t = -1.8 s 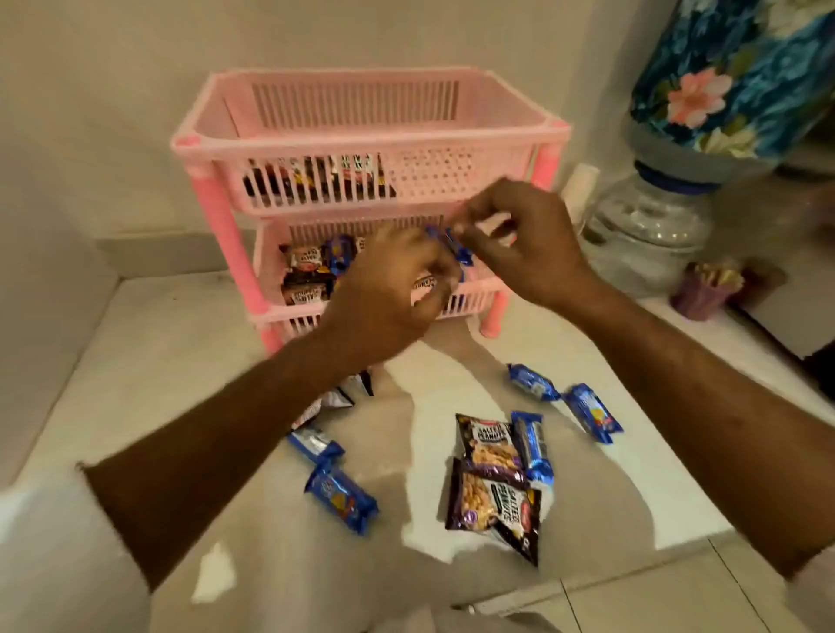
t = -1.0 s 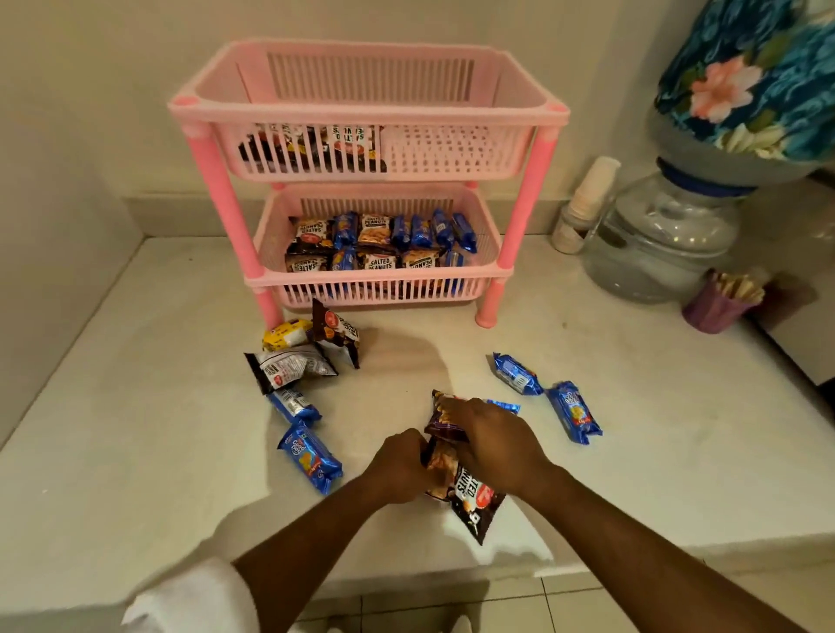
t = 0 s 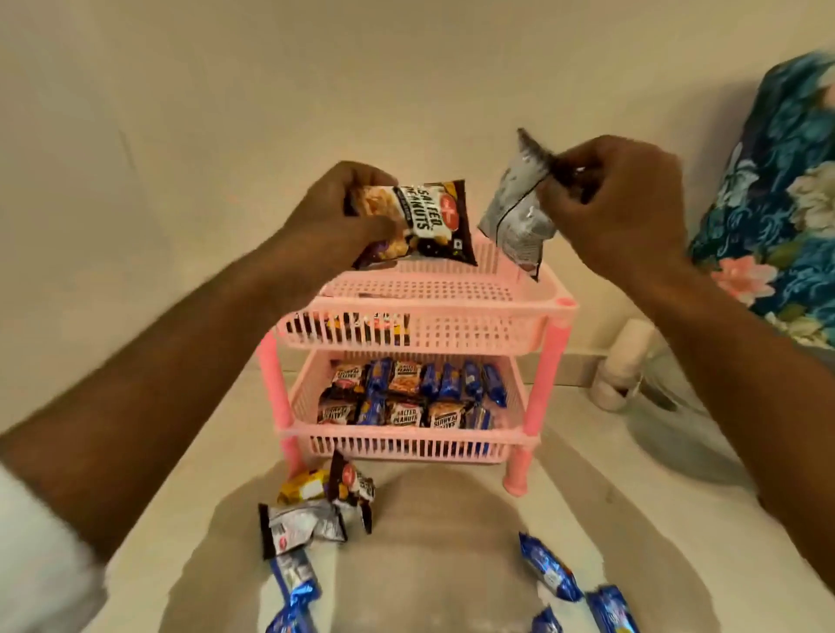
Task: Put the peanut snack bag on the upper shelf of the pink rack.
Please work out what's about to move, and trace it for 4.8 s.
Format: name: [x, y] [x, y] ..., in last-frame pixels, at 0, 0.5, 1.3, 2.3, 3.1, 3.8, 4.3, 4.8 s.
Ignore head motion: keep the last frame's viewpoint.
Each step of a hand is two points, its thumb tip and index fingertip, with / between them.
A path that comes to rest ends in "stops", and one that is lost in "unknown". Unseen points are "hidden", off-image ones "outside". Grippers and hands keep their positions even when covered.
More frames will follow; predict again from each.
salted peanuts bag: [415, 223] [429, 269] [409, 254] [466, 255] [480, 285] stops
salted peanuts bag: [522, 209] [466, 282] [451, 320] [470, 323] stops
blue snack packet: [549, 566] [549, 566] [549, 566] [549, 566] [549, 566] [549, 566] [535, 548] [522, 542]
left hand: [396, 231]/[393, 192] [426, 273]/[422, 260] [410, 251]/[398, 234] [450, 249]/[441, 229] [384, 289]/[396, 271] [398, 409]/[400, 410] [364, 495]/[332, 479] [370, 474]/[341, 477]
right hand: [542, 175]/[548, 166] [465, 296]/[489, 293] [468, 321]/[450, 308] [473, 269]/[472, 232] [488, 302]/[474, 266] [498, 403]/[503, 403] [541, 579]/[544, 552] [532, 568]/[526, 528]

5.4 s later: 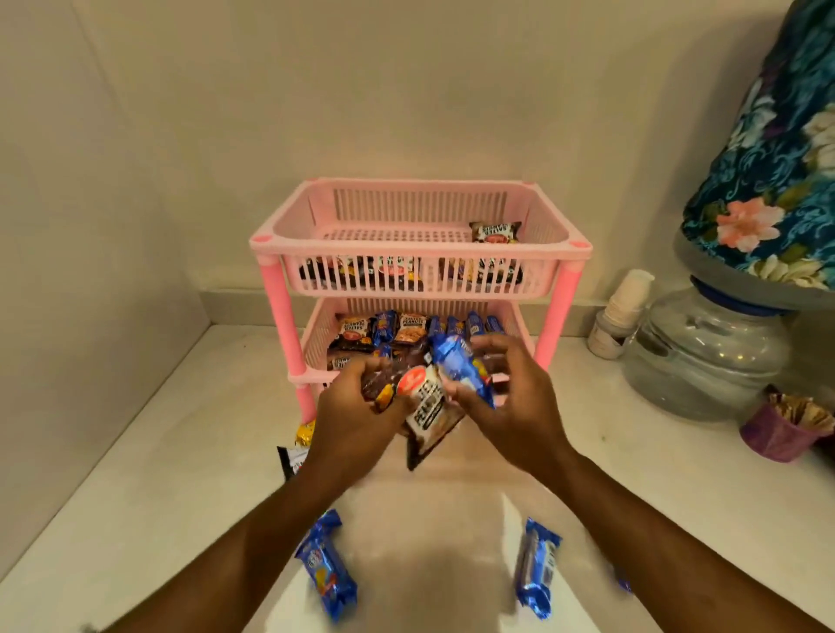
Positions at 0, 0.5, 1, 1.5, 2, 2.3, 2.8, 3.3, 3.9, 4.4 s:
salted peanuts bag: [420, 402] [404, 143] [416, 215] [426, 234] [412, 230] stops
salted peanuts bag: [292, 461] [292, 461] [292, 461] [292, 461] [292, 461] [292, 461] [292, 461] [311, 465] [361, 436] [384, 335]
blue snack packet: [463, 369] [472, 160] [445, 218] [446, 228] stops
blue snack packet: [326, 523] [326, 523] [326, 523] [326, 523] [326, 523] [326, 523] [326, 523] [324, 507] [334, 489] [350, 377]
left hand: [415, 394]/[394, 367] [376, 112]/[378, 98] [412, 212]/[411, 192] [420, 231]/[423, 220] [414, 207]/[411, 205] [409, 201]/[412, 202] [293, 469]/[291, 453] [319, 494]/[298, 513] [332, 465]/[328, 487] [335, 363]/[363, 354]
right hand: [452, 384]/[474, 344] [465, 151]/[467, 136] [441, 223]/[446, 211] [460, 235]/[451, 221] [452, 222]/[450, 209] [431, 205]/[430, 203] [365, 447]/[355, 434] [331, 481]/[320, 448] [386, 442]/[377, 434] [398, 344]/[402, 300]

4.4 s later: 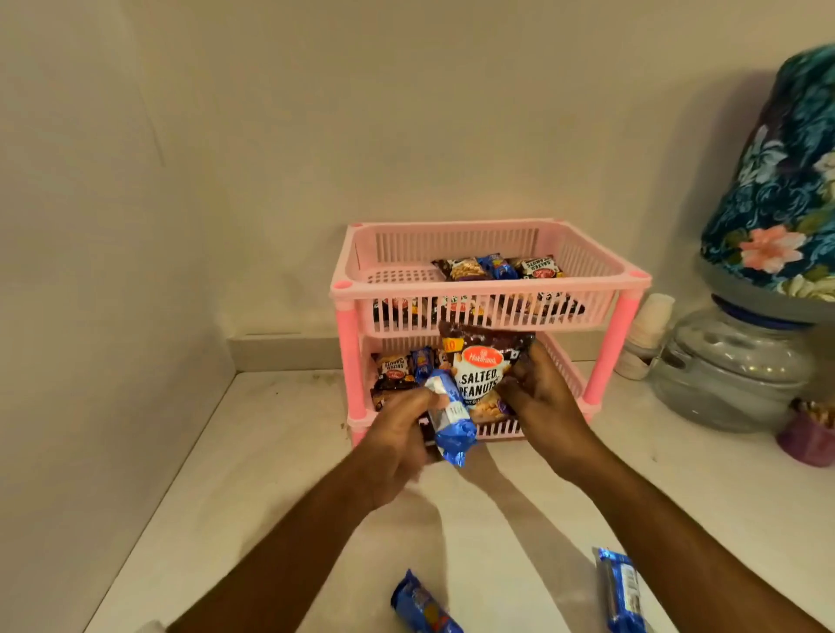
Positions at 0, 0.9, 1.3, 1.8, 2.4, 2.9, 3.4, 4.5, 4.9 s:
salted peanuts bag: [483, 372] [437, 237] [420, 267] stops
yellow snack packet: [382, 473] [382, 473] [382, 473] [382, 473] [382, 473] [382, 473] [377, 489] [562, 184] [497, 264]
blue snack packet: [449, 416] [397, 243] [384, 277] [382, 278] [383, 271] stops
blue snack packet: [423, 606] [423, 606] [423, 606] [423, 606] [423, 606] [423, 606] [429, 626] [508, 215] [472, 265]
left hand: [446, 403]/[459, 392] [411, 222]/[392, 223] [394, 263]/[383, 258] [380, 261]/[384, 249] [417, 272]/[421, 275] [404, 541]/[375, 553] [434, 594]/[393, 577] [510, 201]/[503, 179] [477, 253]/[469, 247]
right hand: [495, 379]/[496, 337] [434, 230]/[450, 232] [426, 264]/[439, 252] [425, 264]/[416, 250] [458, 282]/[453, 277] [414, 493]/[398, 469] [396, 512]/[389, 466] [556, 196]/[564, 186] [483, 272]/[495, 265]

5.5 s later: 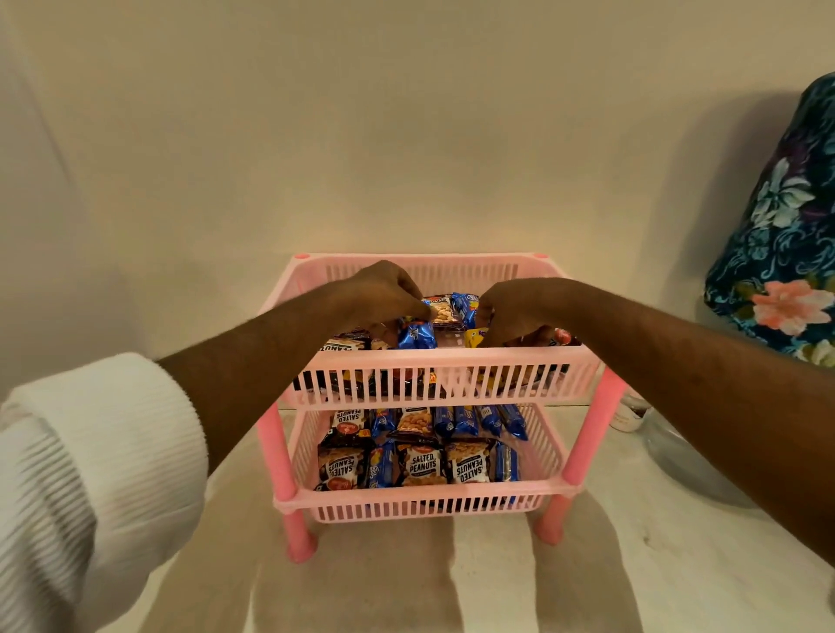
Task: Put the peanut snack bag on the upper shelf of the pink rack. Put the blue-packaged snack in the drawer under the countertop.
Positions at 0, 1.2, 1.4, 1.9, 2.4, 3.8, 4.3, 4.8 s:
yellow snack packet: [475, 339] [481, 347] [482, 344] [487, 366] [487, 366] hidden hidden hidden
blue snack packet: [417, 338] [448, 377] [448, 377] [448, 377] [448, 377] hidden hidden hidden
left hand: [436, 317]/[421, 304] [472, 354]/[493, 332] [475, 355]/[495, 330] [482, 344]/[491, 332] [475, 312]/[477, 306] outside outside outside
right hand: [476, 352]/[488, 337] [550, 347]/[528, 334] [546, 349]/[533, 335] [542, 343]/[530, 354] [551, 320]/[550, 316] outside outside outside

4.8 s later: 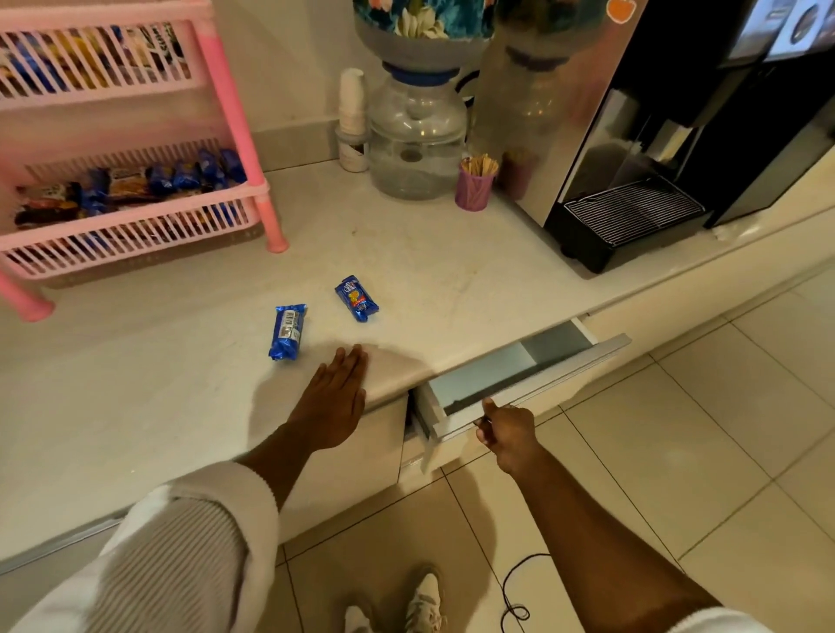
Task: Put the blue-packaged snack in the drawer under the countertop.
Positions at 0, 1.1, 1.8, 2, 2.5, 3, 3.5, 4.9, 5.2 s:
blue snack packet: [356, 298] [356, 298] [357, 300] [350, 301] [380, 299] [518, 368] [504, 408] [488, 442] [489, 436]
blue snack packet: [287, 332] [287, 332] [290, 318] [295, 319] [363, 317] [508, 381] [489, 427] [471, 443] [476, 438]
white drawer: [528, 395] [564, 444] [573, 438] stops
left hand: [361, 387]/[359, 350] [365, 392]/[360, 356] [300, 329]/[270, 321] [306, 326]/[278, 319] [378, 313]/[336, 304] [520, 379]/[507, 356] [494, 428]/[473, 414] [471, 440]/[449, 440] [476, 439]/[462, 439]
right hand: [483, 403]/[484, 414] [507, 428]/[520, 427] [359, 313]/[360, 279] [351, 303]/[344, 287] [384, 304]/[387, 277] [524, 375]/[519, 354] [512, 411]/[513, 405] [495, 442]/[498, 425] [497, 437]/[498, 428]

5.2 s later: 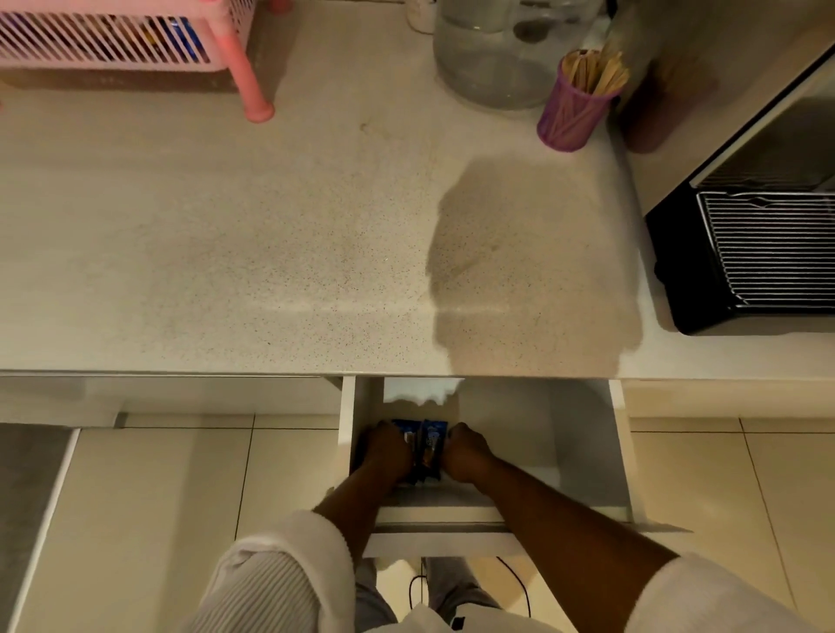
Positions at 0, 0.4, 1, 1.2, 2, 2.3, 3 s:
white drawer: [502, 538] [502, 538] [484, 531] [480, 522] [496, 405] [485, 403] [481, 409]
left hand: [406, 450]/[395, 440] [423, 468]/[416, 448] [380, 554]/[379, 540] [379, 540]/[376, 532] [377, 406]/[382, 340] [372, 385]/[384, 350] [336, 405]/[369, 367]
right hand: [435, 458]/[449, 445] [430, 474]/[441, 449] [467, 553]/[473, 539] [465, 539]/[476, 533] [465, 413]/[482, 358] [468, 392]/[485, 370] [493, 391]/[488, 366]

